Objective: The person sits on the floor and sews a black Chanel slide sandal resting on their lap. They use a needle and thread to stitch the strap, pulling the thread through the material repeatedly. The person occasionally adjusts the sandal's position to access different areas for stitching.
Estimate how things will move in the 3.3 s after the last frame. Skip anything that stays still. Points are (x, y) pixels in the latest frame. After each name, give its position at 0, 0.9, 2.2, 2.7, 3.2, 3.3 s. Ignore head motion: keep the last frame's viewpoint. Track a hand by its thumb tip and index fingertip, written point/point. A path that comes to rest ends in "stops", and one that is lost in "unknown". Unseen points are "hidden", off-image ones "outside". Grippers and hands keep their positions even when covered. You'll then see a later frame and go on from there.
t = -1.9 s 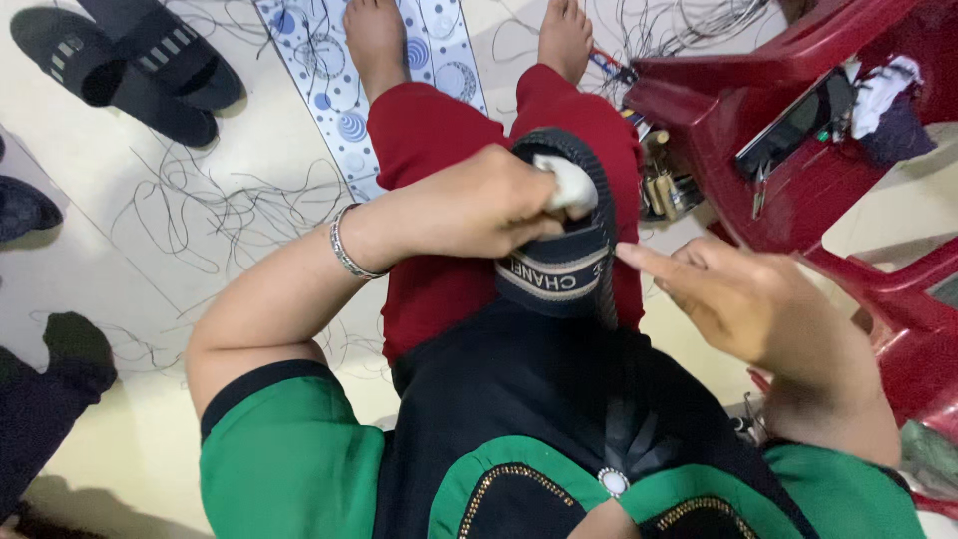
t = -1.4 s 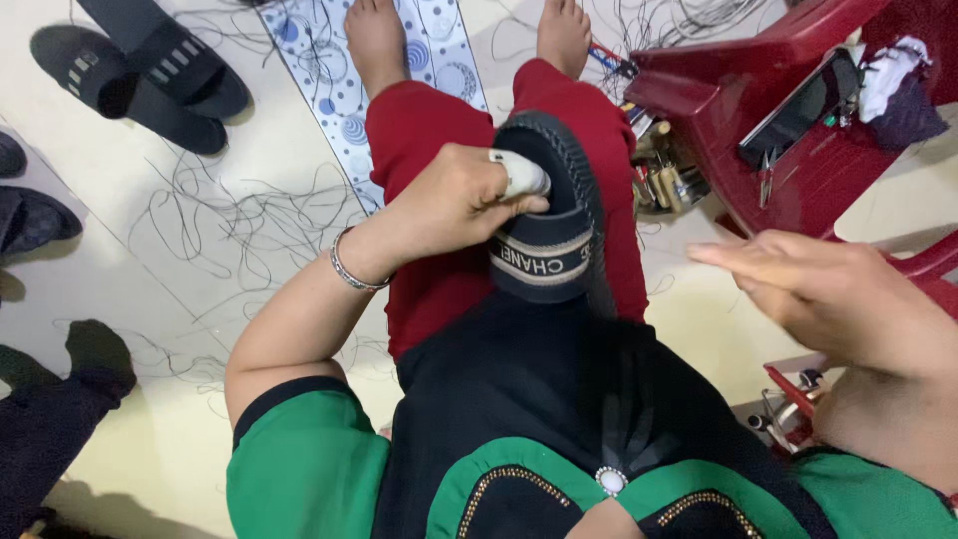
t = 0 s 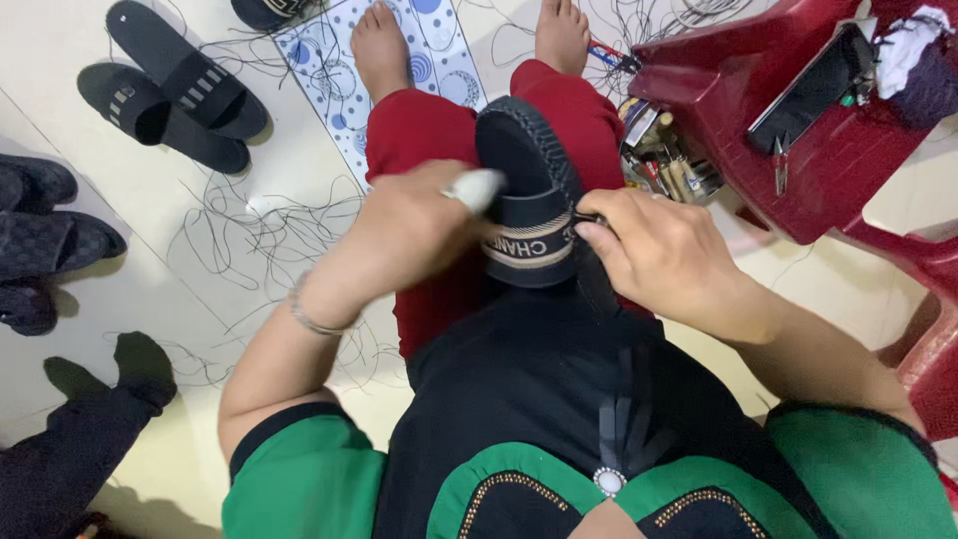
black Chanel slide sandal: (536, 207) (531, 210) (531, 225) stops
sewing awl with metal needle: (596, 220) (596, 228) hidden hidden (650, 255) (642, 255)
left hand: (500, 232)/(486, 190) (523, 198)/(508, 180) (485, 222)/(479, 212) (299, 114)/(326, 126) (155, 68)/(237, 112) (168, 70)/(241, 117)
right hand: (582, 229)/(583, 210) (579, 234)/(586, 204) (634, 294)/(615, 281) (903, 83)/(884, 97) (608, 255)/(590, 260) (614, 245)/(593, 264)

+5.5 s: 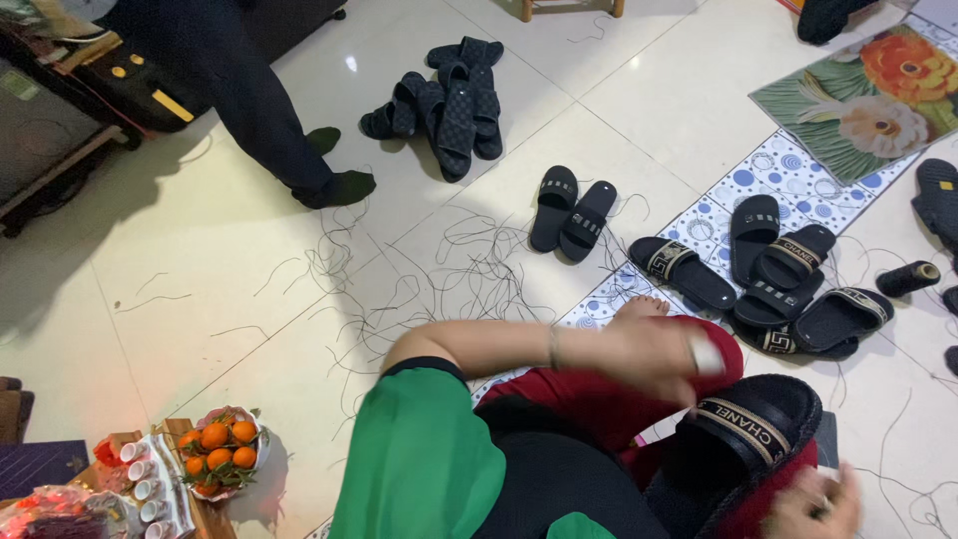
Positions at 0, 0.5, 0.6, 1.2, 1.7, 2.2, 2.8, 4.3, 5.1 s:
sewing awl with metal needle: (820, 505) (779, 501) (761, 491) (752, 478) (745, 468) (756, 477) (770, 489) hidden outside
left hand: (691, 410)/(724, 366) (730, 467)/(771, 462) (724, 462)/(755, 452) (702, 466)/(741, 418) (700, 482)/(763, 439) (693, 486)/(754, 437) (776, 431)/(779, 432) (752, 403)/(772, 397) (710, 266)/(718, 260)
right hand: (812, 470)/(847, 465) (766, 477)/(798, 476) (752, 477)/(780, 467) (776, 527)/(794, 498) (757, 505)/(751, 462) (739, 463)/(741, 459) (761, 482)/(774, 473) (775, 530)/(761, 510) outside

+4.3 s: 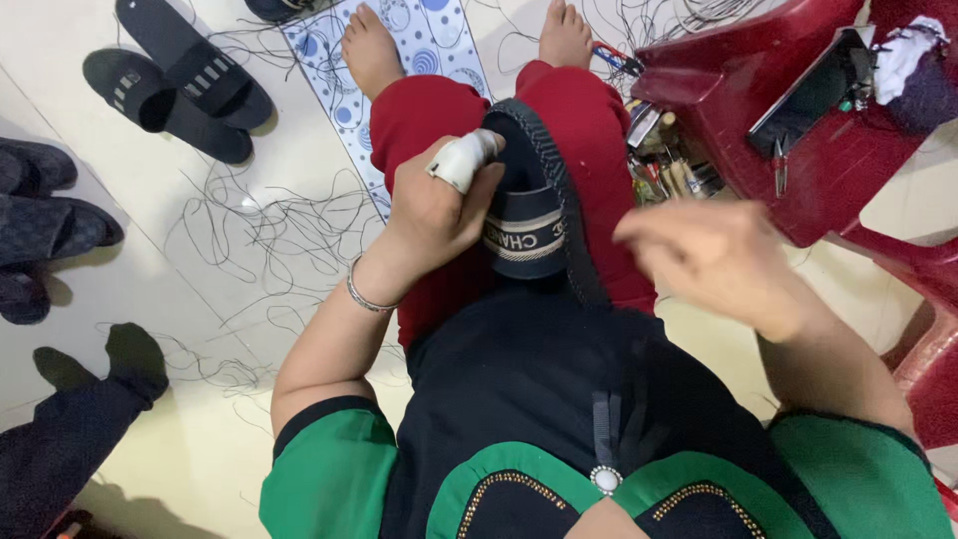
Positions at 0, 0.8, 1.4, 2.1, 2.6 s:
sewing awl with metal needle: hidden (931, 165) (616, 229) (680, 208) (677, 208)
black sewing thread: hidden (618, 211) (464, 176) hidden hidden
left hand: (501, 164)/(503, 139) (268, 103)/(256, 87) (354, 137)/(331, 116) (505, 197)/(499, 184) (507, 197)/(508, 182)
right hand: (641, 234)/(616, 236) (887, 112)/(894, 129) (573, 214)/(583, 194) (626, 205)/(632, 210) (623, 200)/(629, 204)

